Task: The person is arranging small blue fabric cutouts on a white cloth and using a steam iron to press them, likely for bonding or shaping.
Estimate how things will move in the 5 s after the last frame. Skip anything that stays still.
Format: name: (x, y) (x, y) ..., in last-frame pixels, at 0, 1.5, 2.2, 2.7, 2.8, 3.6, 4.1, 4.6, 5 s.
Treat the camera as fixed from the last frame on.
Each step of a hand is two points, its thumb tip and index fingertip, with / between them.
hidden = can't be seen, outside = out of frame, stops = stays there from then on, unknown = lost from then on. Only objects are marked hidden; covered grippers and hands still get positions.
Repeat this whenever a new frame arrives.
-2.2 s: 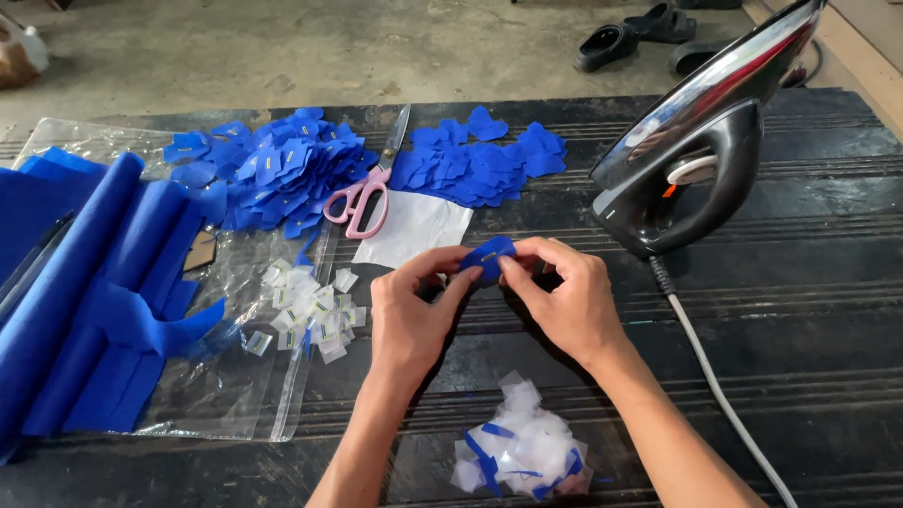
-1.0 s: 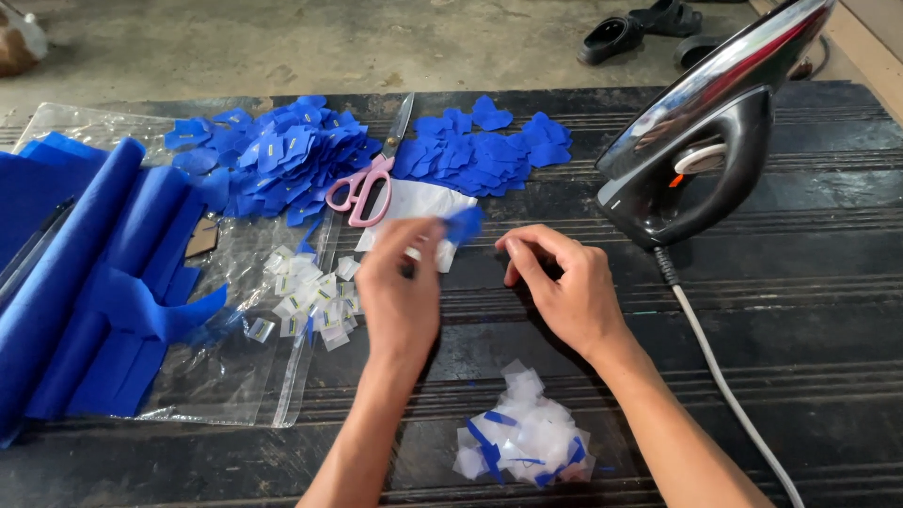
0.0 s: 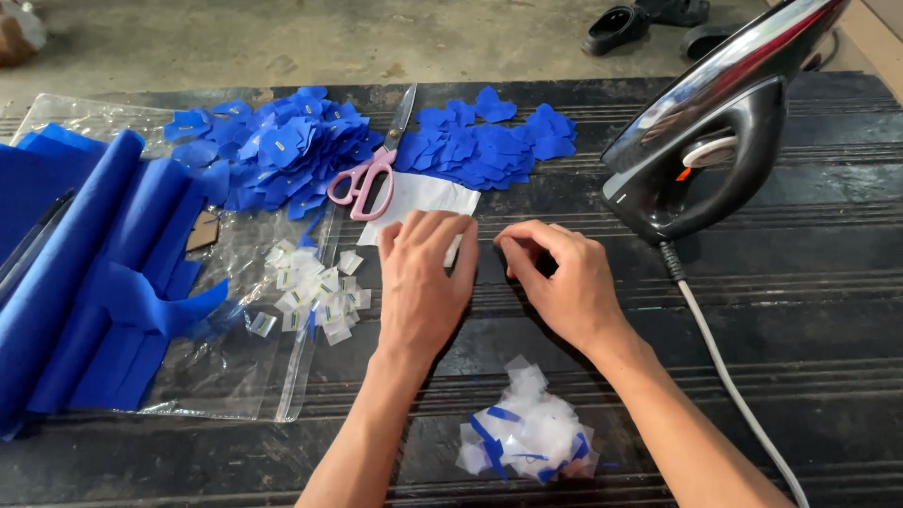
small blue fabric cutout: hidden (503, 249) (496, 257) (497, 259) (498, 258) (497, 260) stops
left hand: (475, 229)/(477, 231) (460, 261)/(502, 255) (495, 277)/(483, 271) (488, 265)/(486, 284) (495, 279)/(493, 300) (487, 262)/(490, 244) (486, 266)/(491, 246) (475, 258)/(484, 243) (364, 263)/(354, 255)
right hand: (502, 241)/(499, 246) (518, 265)/(509, 252) (509, 260)/(508, 245) (515, 258)/(509, 248) (516, 255)/(509, 247) (508, 263)/(510, 247) stops

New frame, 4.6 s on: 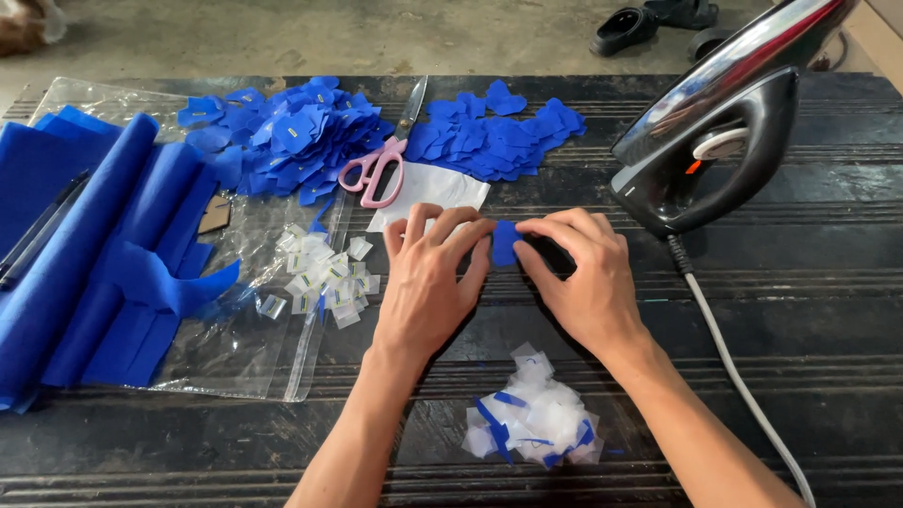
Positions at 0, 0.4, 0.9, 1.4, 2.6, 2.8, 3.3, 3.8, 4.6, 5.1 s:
left hand: (485, 243)/(495, 228) (375, 247)/(365, 238) (339, 205)/(322, 187) (503, 221)/(495, 197) (507, 241)/(502, 235) (507, 240)/(506, 235) (495, 230)/(492, 222) (500, 236)/(500, 227) (497, 253)/(495, 228) (500, 265)/(493, 235)
right hand: (519, 244)/(516, 230) (516, 247)/(518, 233) (516, 247)/(518, 233) (517, 239)/(522, 204) (512, 249)/(512, 224) (509, 249)/(513, 228) (505, 251)/(513, 237) (504, 253)/(505, 245) (510, 245)/(509, 229) (512, 251)/(508, 226)

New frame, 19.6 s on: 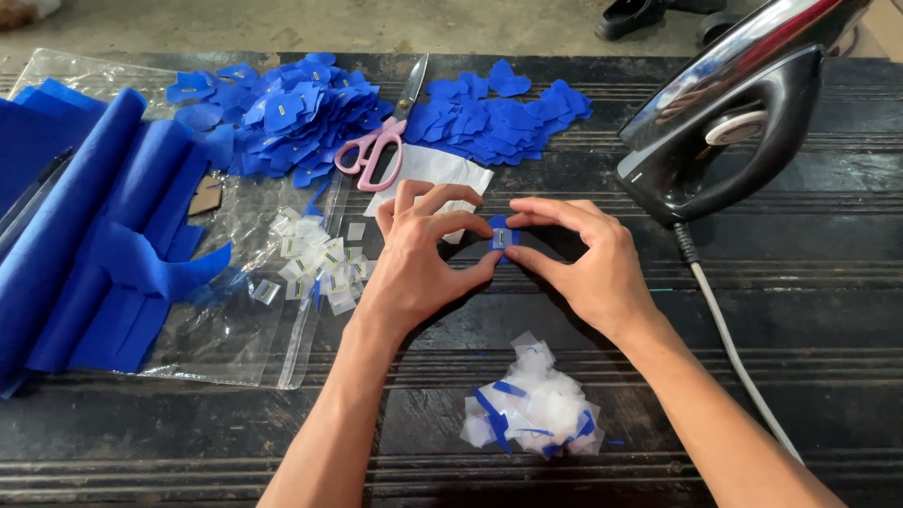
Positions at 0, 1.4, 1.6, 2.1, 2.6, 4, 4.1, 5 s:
white square cloth: (430, 183) (430, 183) (430, 183) (437, 189) (476, 175) (507, 246) stops
left hand: (500, 259)/(486, 244) (499, 259)/(486, 243) (487, 244)/(486, 216) (464, 236)/(455, 200) (470, 224)/(477, 210) (472, 222)/(462, 177) (467, 219)/(450, 172) (469, 244)/(464, 209)
right hand: (506, 253)/(508, 204) (506, 251)/(512, 205) (508, 250)/(511, 204) (512, 252)/(515, 205) (572, 185)/(550, 159) (550, 224)/(541, 202) (551, 224)/(550, 188) (526, 236)/(539, 223)

